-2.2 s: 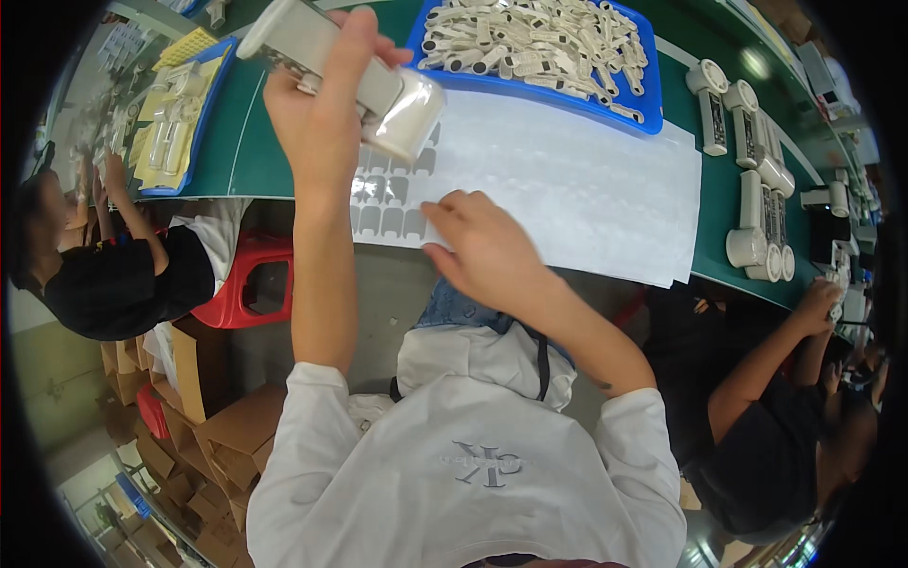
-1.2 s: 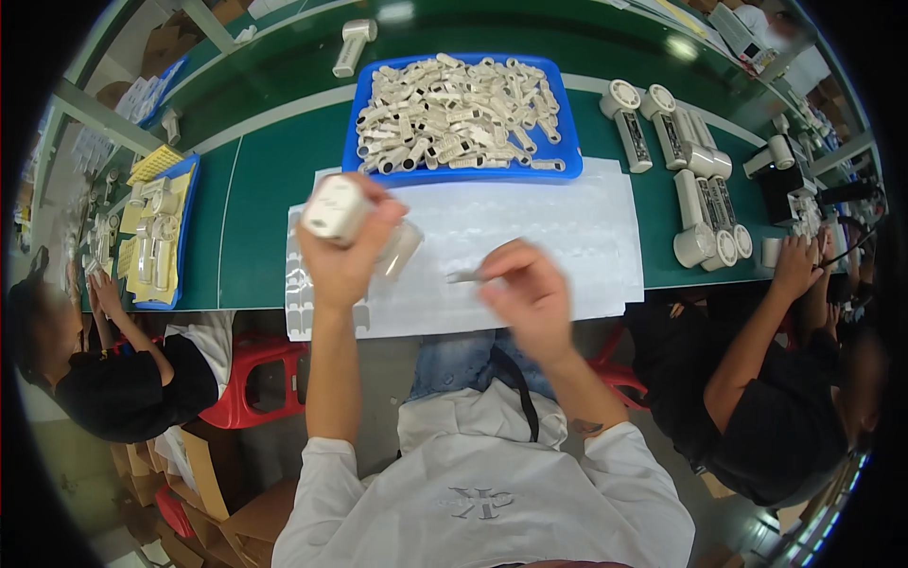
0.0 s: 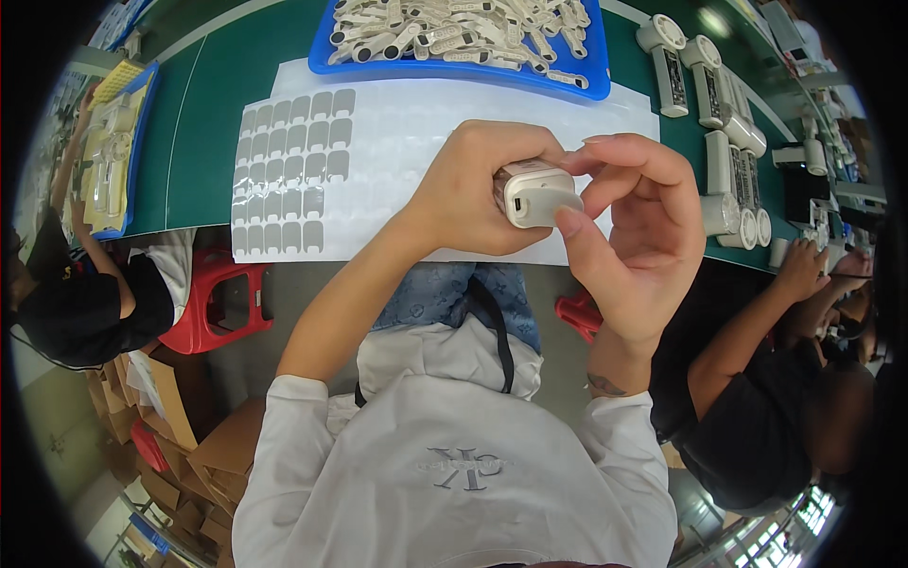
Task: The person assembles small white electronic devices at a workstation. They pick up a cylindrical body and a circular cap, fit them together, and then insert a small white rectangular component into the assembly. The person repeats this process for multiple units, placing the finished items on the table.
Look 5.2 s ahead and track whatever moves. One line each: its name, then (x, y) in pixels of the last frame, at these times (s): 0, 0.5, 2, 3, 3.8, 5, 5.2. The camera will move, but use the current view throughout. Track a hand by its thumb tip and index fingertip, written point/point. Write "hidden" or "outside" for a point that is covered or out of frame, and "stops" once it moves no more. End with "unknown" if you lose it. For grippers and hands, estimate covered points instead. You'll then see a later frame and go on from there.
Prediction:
white handheld fan: (532, 192) (533, 193) (390, 28) outside stops
white handheld fan: (667, 64) (667, 64) (667, 64) (673, 75) (460, 120) (495, 123) (481, 128)
small white button panel with black circle: hidden hidden hidden hidden hidden (533, 117) (511, 125)
gray notched sticker: (552, 207) (547, 205) outside hidden hidden hidden hidden
left hand: (549, 214)/(559, 181) (550, 214)/(561, 179) (500, 25)/outside (637, 80)/(680, 72) (474, 155)/(461, 109) (487, 160)/(509, 92) (480, 156)/(495, 113)
right hand: (559, 220)/(587, 142) (557, 220)/(584, 142) (567, 176)/(559, 156) (541, 197)/(543, 181) (512, 43)/(525, 37) (545, 140)/(549, 109) (522, 145)/(524, 122)

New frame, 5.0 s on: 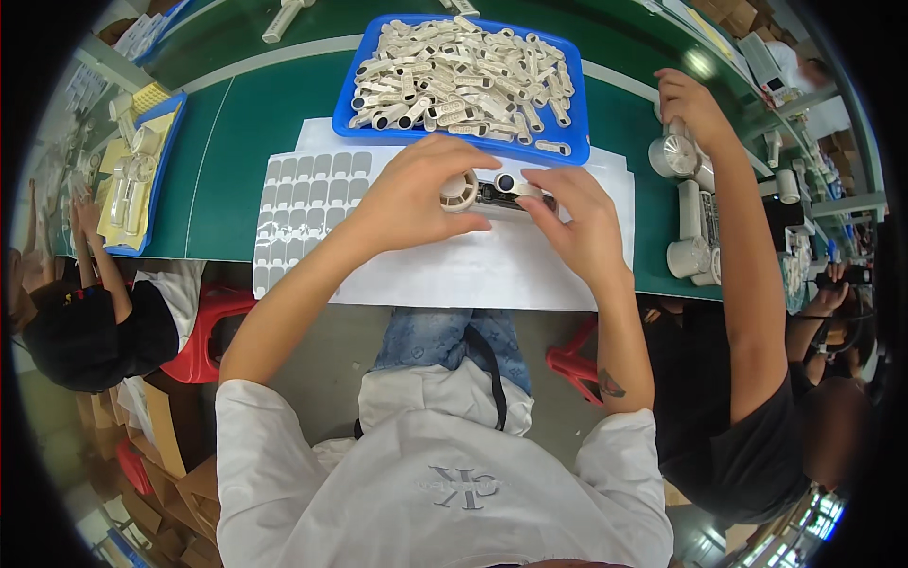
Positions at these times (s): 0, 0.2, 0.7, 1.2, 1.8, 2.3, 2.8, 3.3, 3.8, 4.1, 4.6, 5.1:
white handheld fan: (485, 193) (476, 196) (469, 195) (463, 186) (468, 211) (468, 214) (471, 213) (483, 208) (488, 219) (502, 212) (514, 205) (482, 212)
small white button panel with black circle: (516, 185) (498, 191) (483, 192) (477, 186) (475, 227) (475, 228) (479, 226) (480, 217) (464, 221) (470, 213) hidden hidden
left hand: (478, 222)/(497, 165) (473, 218)/(485, 181) (470, 210)/(480, 182) (459, 209)/(476, 181) (466, 233)/(477, 190) (476, 237)/(473, 197) (475, 232)/(474, 191) (481, 233)/(478, 191) (460, 235)/(461, 193) (458, 233)/(472, 178) (482, 175)/(478, 166) (479, 158)/(485, 173)
right hand: (526, 204)/(529, 177) (508, 208)/(510, 189) (508, 207)/(507, 200) (497, 203)/(498, 186) (487, 238)/(489, 190) (488, 237)/(490, 193) (488, 241)/(492, 195) (486, 235)/(491, 189) (478, 245)/(486, 198) (481, 239)/(489, 194) (515, 191)/(526, 190) (491, 169)/(501, 185)

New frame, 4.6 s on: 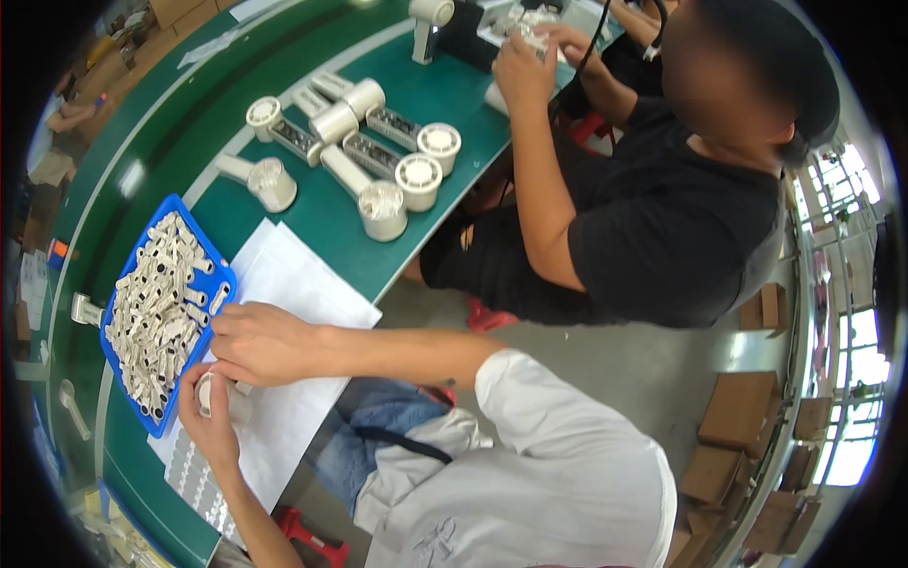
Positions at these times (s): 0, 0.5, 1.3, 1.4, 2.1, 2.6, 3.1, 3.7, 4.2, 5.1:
white handheld fan: (224, 392) (240, 392) (272, 367) (274, 370) (269, 373) (267, 375) (246, 374) (250, 429) (243, 403) (380, 483)
small white button panel with black circle: hidden hidden (285, 372) (286, 374) (273, 380) (276, 377) (269, 392) (257, 417) (317, 449) (399, 480)
left hand: (212, 375)/(210, 366) (204, 362)/(223, 356) (279, 391)/(255, 357) (283, 390)/(257, 359) (275, 389)/(252, 372) (272, 388)/(250, 367) (245, 396)/(207, 364) (195, 411)/(198, 401) (198, 386)/(201, 387) (350, 491)/(349, 462)
right hand: (225, 371)/(233, 354) (213, 362)/(235, 351) (298, 373)/(262, 345) (299, 374)/(264, 347) (290, 367)/(262, 350) (289, 369)/(252, 347) (272, 369)/(246, 341) (286, 421)/(269, 395) (230, 378)/(245, 368) (420, 485)/(392, 466)

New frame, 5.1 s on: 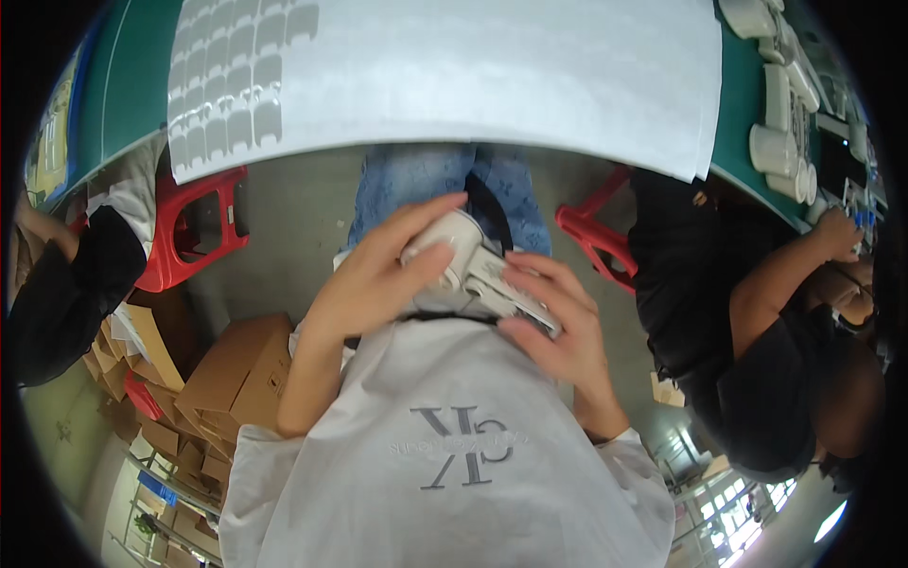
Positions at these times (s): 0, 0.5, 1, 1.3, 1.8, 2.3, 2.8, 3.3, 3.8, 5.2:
white handheld fan: (480, 273) (495, 167) (463, 166) (467, 155) (460, 136) (498, 204) outside (549, 21) (546, 40) (549, 32)
small white button panel with black circle: (511, 295) hidden hidden hidden hidden hidden (596, 13) (562, 34) (548, 59) (555, 53)
left hand: (462, 250)/(464, 206) (517, 122)/(500, 115) (471, 92)/(463, 75) (473, 83)/(467, 66) (463, 78)/(462, 61) (473, 242)/(478, 137) outside (530, 41)/outside (539, 66)/(553, 5) (532, 67)/(531, 3)
right hand: (508, 320)/(511, 269) (525, 171)/(515, 155) (485, 135)/(482, 131) (492, 131)/(479, 132) (481, 123)/(468, 123) (561, 170)/(528, 173) (594, 57)/(607, 2) (573, 64)/(579, 12) (565, 80)/(584, 21) (575, 76)/(580, 15)

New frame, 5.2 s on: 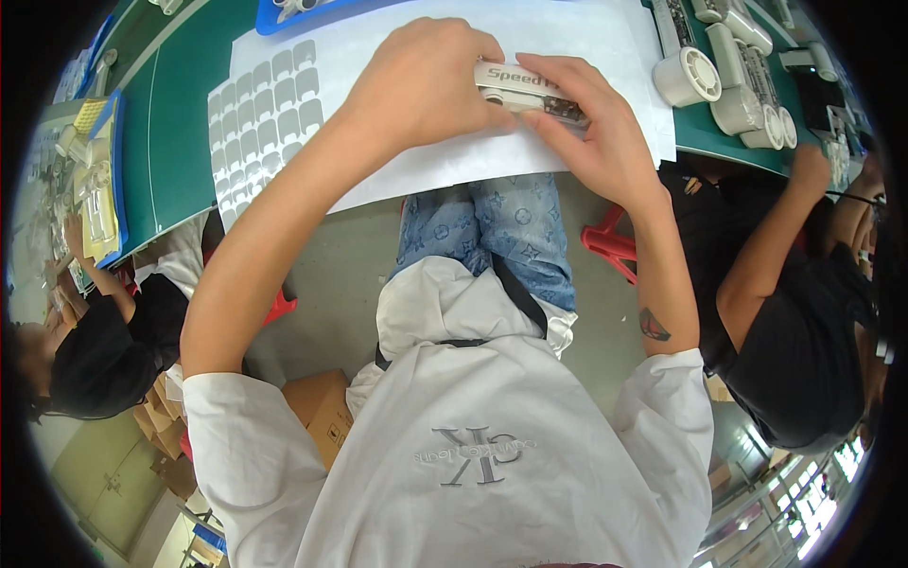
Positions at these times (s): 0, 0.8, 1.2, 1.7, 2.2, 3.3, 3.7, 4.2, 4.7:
white handheld fan: (504, 85) (497, 108) (493, 103) (482, 100) (479, 115) (527, 63) (498, 54) (432, 34) outside
small white button panel with black circle: (514, 102) (508, 126) (506, 120) (498, 119) (501, 127) (544, 78) (530, 49) (464, 45) outside
left hand: (499, 119)/(486, 62) (481, 132)/(489, 83) (477, 126)/(495, 77) (466, 122)/(485, 75) (464, 128)/(475, 81) (523, 35)/outside outside outside (211, 14)/outside
right hand: (534, 117)/(523, 63) (516, 132)/(520, 78) (522, 132)/(519, 76) (518, 134)/(519, 77) (512, 140)/(519, 80) (564, 81)/(554, 50) (563, 67)/(537, 44) (505, 63)/(482, 40) (488, 20)/outside

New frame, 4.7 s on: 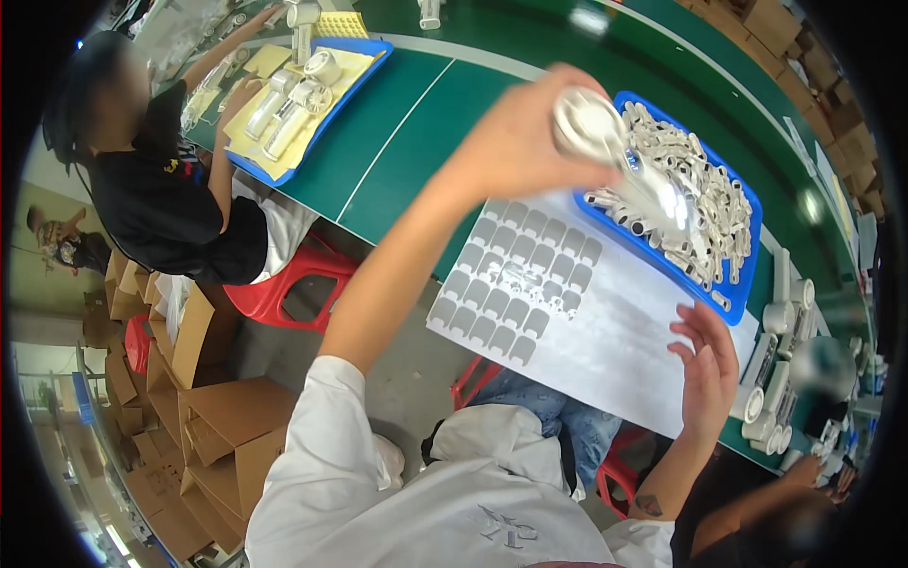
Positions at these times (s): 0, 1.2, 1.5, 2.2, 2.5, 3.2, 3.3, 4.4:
white handheld fan: (621, 156) (550, 238) (495, 231) (591, 245) (641, 294) (665, 377) stops
gray notched sticker: (570, 301) (570, 301) (570, 301) (659, 331) (697, 344) (706, 409) stops
left hand: (610, 181)/(600, 106) (560, 281)/(586, 233) (525, 261)/(530, 228) (611, 288)/(605, 242) (661, 321)/(668, 290) (668, 399)/(684, 374) (667, 400)/(683, 375) (675, 402)/(684, 373)
right hand: (702, 350)/(697, 309) (608, 322)/(631, 271) (559, 314)/(562, 299) (583, 308)/(586, 302) (694, 342)/(705, 334) (688, 404)/(727, 370) (687, 404)/(725, 371) (682, 401)/(717, 371)

